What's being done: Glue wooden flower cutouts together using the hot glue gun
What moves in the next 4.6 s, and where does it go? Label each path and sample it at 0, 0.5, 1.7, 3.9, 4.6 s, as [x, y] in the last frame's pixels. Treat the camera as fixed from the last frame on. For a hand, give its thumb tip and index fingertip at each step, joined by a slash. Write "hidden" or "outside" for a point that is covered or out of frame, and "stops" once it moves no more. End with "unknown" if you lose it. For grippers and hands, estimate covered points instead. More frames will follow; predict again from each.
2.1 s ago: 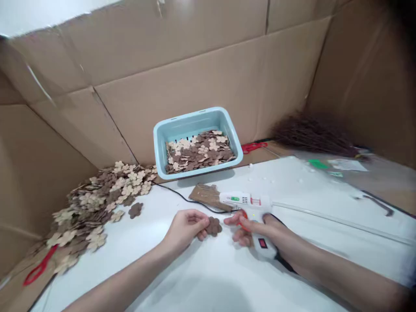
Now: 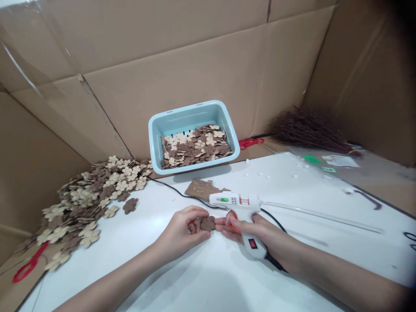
white hot glue gun: [244, 210] [245, 210] [247, 210] [252, 202] [255, 201]
left hand: [209, 234]/[213, 219] [209, 231]/[218, 224] [209, 231]/[213, 235] unknown
right hand: [225, 217]/[226, 218] [225, 216]/[227, 219] [228, 217]/[228, 219] [234, 205]/[237, 211] [236, 203]/[238, 211]

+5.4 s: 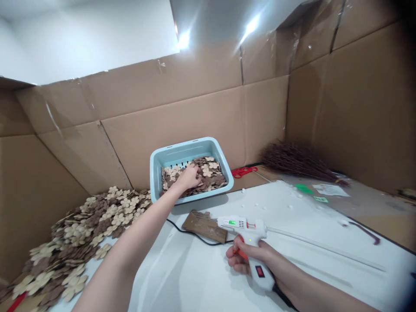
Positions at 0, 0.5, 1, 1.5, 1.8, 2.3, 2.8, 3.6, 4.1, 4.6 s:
white hot glue gun: [251, 236] [252, 234] [252, 233] [256, 231] [260, 234] [248, 268] [249, 273] [250, 274] [251, 276] [249, 271]
brown wooden flower cutout: hidden hidden hidden [187, 200] [199, 279] stops
brown and cream wooden flower cutout: hidden hidden hidden hidden hidden hidden [178, 239] [180, 237] [192, 258] [193, 257]
left hand: [202, 175]/[201, 173] [195, 174]/[195, 173] [185, 180]/[185, 179] [189, 195]/[188, 206] [201, 264]/[201, 280] [176, 243]/[183, 242] [179, 245]/[183, 233] [179, 240]/[179, 232] [189, 258]/[197, 256] [188, 257]/[194, 256]
right hand: [233, 238]/[236, 248] [234, 237]/[236, 247] [235, 237]/[237, 246] [241, 233]/[242, 246] [244, 243]/[245, 259] [230, 279]/[245, 303] [233, 289]/[249, 309] [234, 293]/[247, 304] [236, 293]/[248, 306] [230, 285]/[247, 305]

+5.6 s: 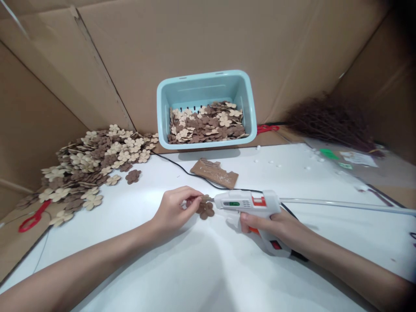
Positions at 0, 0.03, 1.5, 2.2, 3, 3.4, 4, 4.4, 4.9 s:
white hot glue gun: [260, 211] [260, 212] [269, 213] [278, 198] [274, 199] [265, 202] [262, 204] [265, 203] [273, 194]
brown wooden flower cutout: [205, 210] [205, 210] [205, 210] [205, 211] [205, 210] [211, 212] [214, 214] [211, 214] [211, 211]
brown and cream wooden flower cutout: [205, 200] [205, 200] [202, 198] [206, 206] [206, 208] [212, 210] [215, 212] [212, 213] [211, 209]
left hand: [199, 198]/[205, 200] [200, 198]/[205, 200] [198, 197]/[202, 198] [196, 209]/[207, 209] [200, 216]/[211, 206] [208, 218]/[216, 208] [212, 218]/[217, 213] [212, 216]/[214, 218] [211, 214]/[215, 205]
right hand: [238, 214]/[247, 231] [238, 214]/[247, 231] [245, 214]/[248, 226] [253, 197]/[256, 215] [251, 198]/[254, 215] [245, 196]/[242, 216] [244, 197]/[241, 221] [243, 196]/[242, 218] [251, 188]/[250, 207]

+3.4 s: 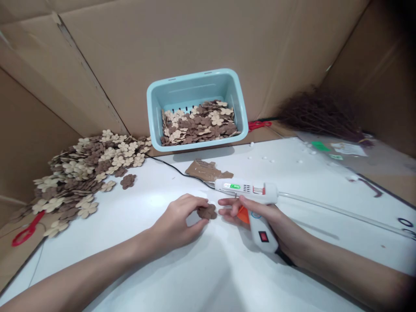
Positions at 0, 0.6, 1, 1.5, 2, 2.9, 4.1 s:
white hot glue gun: [257, 199] [254, 201] [258, 200] [265, 190] [267, 189] [265, 189] [262, 184]
brown wooden flower cutout: [207, 212] [210, 213] [208, 215] [207, 211] [201, 209] [199, 208] hidden
brown and cream wooden flower cutout: [207, 211] [210, 212] [208, 213] [207, 209] [201, 206] [198, 204] hidden
left hand: [204, 218]/[211, 208] [208, 218]/[212, 213] [208, 216]/[210, 218] [207, 214]/[211, 205] [203, 211]/[201, 204] [201, 205]/[198, 191] outside
right hand: [238, 194]/[236, 215] [237, 195]/[235, 220] [236, 195]/[236, 216] [243, 186]/[244, 204] [244, 184]/[244, 201] [244, 184]/[244, 202] [241, 176]/[241, 195]

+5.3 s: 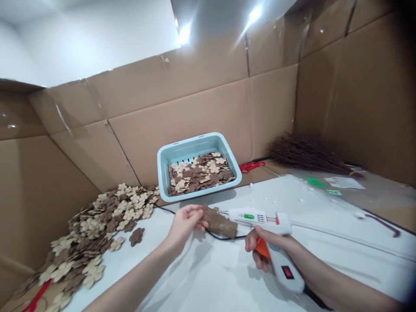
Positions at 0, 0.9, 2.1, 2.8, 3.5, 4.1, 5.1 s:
white hot glue gun: [271, 231] [263, 238] [272, 240] [280, 229] [274, 230] [265, 233] [242, 237]
brown wooden flower cutout: [208, 215] [211, 224] [208, 239] [208, 252] stops
brown wooden flower cutout: hidden hidden hidden hidden [199, 246] [204, 250] [207, 252]
left hand: [206, 207]/[204, 208] [213, 222]/[216, 225] [209, 233]/[206, 243] [186, 179]/[185, 177] [201, 244]/[198, 236] [207, 245]/[205, 250] [207, 244]/[200, 250]
right hand: [252, 224]/[251, 249] [245, 233]/[247, 259] [251, 237]/[253, 262] [260, 221]/[259, 246] [257, 225]/[255, 248] [247, 229]/[248, 252] [228, 230]/[228, 252]

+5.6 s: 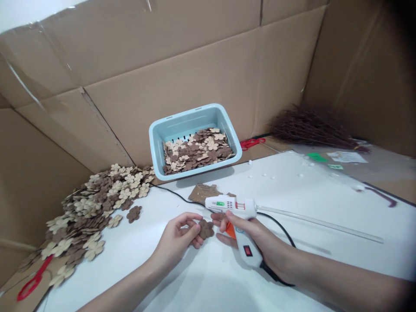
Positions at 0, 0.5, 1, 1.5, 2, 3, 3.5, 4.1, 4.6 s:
white hot glue gun: [240, 215] [239, 215] [239, 216] [241, 216] [241, 216] [267, 198] [267, 198] [274, 194] [274, 193]
brown wooden flower cutout: [205, 230] [205, 229] [205, 229] [205, 229] [205, 230] [152, 203] hidden hidden hidden
brown wooden flower cutout: [205, 228] [205, 228] [205, 228] [205, 228] [204, 229] [152, 201] hidden hidden hidden
left hand: [204, 224]/[202, 219] [203, 223]/[202, 221] [203, 222]/[201, 221] [203, 223]/[200, 222] [204, 228]/[204, 225] [157, 201]/[154, 206] [144, 212]/[152, 207] [209, 152]/[212, 153] [220, 148]/[220, 149]
right hand: [226, 209]/[227, 230] [224, 210]/[226, 231] [224, 210]/[226, 231] [225, 210]/[226, 232] [226, 210]/[226, 233] [249, 190]/[250, 211] [249, 192]/[243, 211] [255, 186]/[246, 209] [258, 186]/[248, 208]

